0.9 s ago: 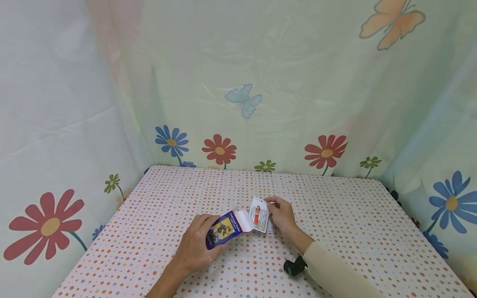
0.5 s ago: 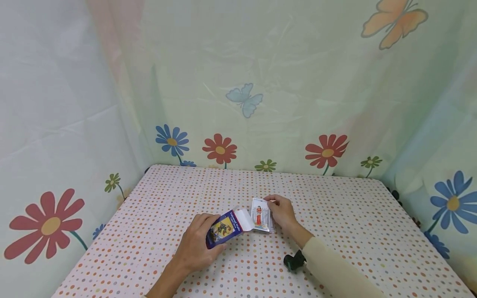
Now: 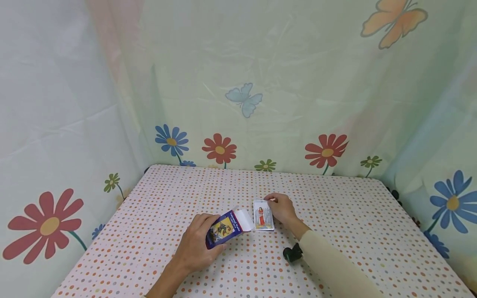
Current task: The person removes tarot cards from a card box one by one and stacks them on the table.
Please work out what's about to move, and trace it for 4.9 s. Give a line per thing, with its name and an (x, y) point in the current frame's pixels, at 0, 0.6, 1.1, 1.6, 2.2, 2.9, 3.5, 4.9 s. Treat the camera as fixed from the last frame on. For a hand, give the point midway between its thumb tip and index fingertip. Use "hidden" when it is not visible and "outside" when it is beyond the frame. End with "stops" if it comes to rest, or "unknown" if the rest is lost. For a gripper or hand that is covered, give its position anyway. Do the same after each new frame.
right hand: (278, 200) (278, 204) (279, 203) (277, 200) (270, 205) (260, 211) (251, 219) (257, 224)

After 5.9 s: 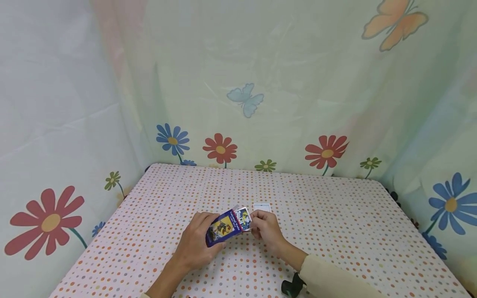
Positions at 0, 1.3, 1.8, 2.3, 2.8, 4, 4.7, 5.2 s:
blue illustrated tarot card: (243, 219) (248, 213) (252, 212) (258, 210) (262, 212) (264, 217) stops
right hand: (261, 224) (269, 213) (274, 208) (276, 201) (277, 201) (276, 205) stops

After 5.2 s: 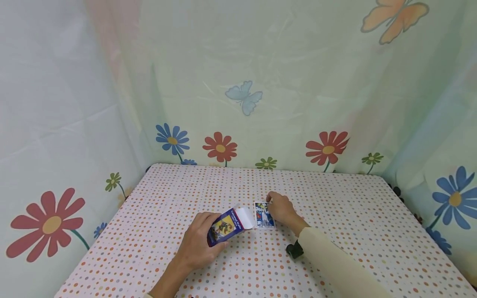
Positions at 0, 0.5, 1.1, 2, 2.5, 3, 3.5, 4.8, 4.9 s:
right hand: (279, 203) (281, 203) (272, 206) (258, 212) (254, 220) (253, 223) (254, 224) (256, 225) (257, 224)

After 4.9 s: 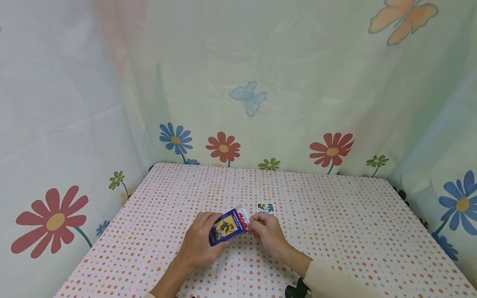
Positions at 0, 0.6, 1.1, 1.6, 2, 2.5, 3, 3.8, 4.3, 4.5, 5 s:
white tarot card with blue figure and red top: (242, 219) (245, 216) (247, 214) (249, 214) (253, 212) (255, 211) (260, 208) (265, 210) (266, 213) (265, 214) (266, 217)
right hand: (260, 225) (264, 218) (267, 214) (272, 211) (275, 208) (279, 203) (282, 199) (284, 198) (281, 199) (280, 200) (280, 203)

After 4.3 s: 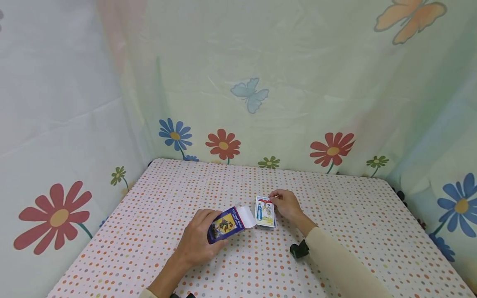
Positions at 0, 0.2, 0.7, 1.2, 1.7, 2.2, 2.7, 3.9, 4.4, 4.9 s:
right hand: (280, 197) (279, 198) (279, 202) (278, 201) (279, 201) (276, 202) (277, 202) (272, 201) (264, 206) (254, 217)

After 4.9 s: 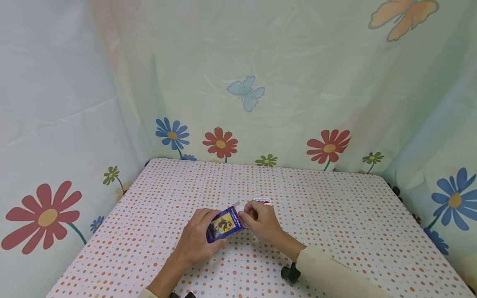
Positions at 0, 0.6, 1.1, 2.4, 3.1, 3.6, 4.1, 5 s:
black and yellow tarot card: hidden hidden hidden (241, 217) (245, 212) (247, 209) (252, 209) (262, 208)
right hand: (252, 215) (251, 221) (252, 222) (259, 222) (265, 214) (270, 208) (274, 202) (282, 195)

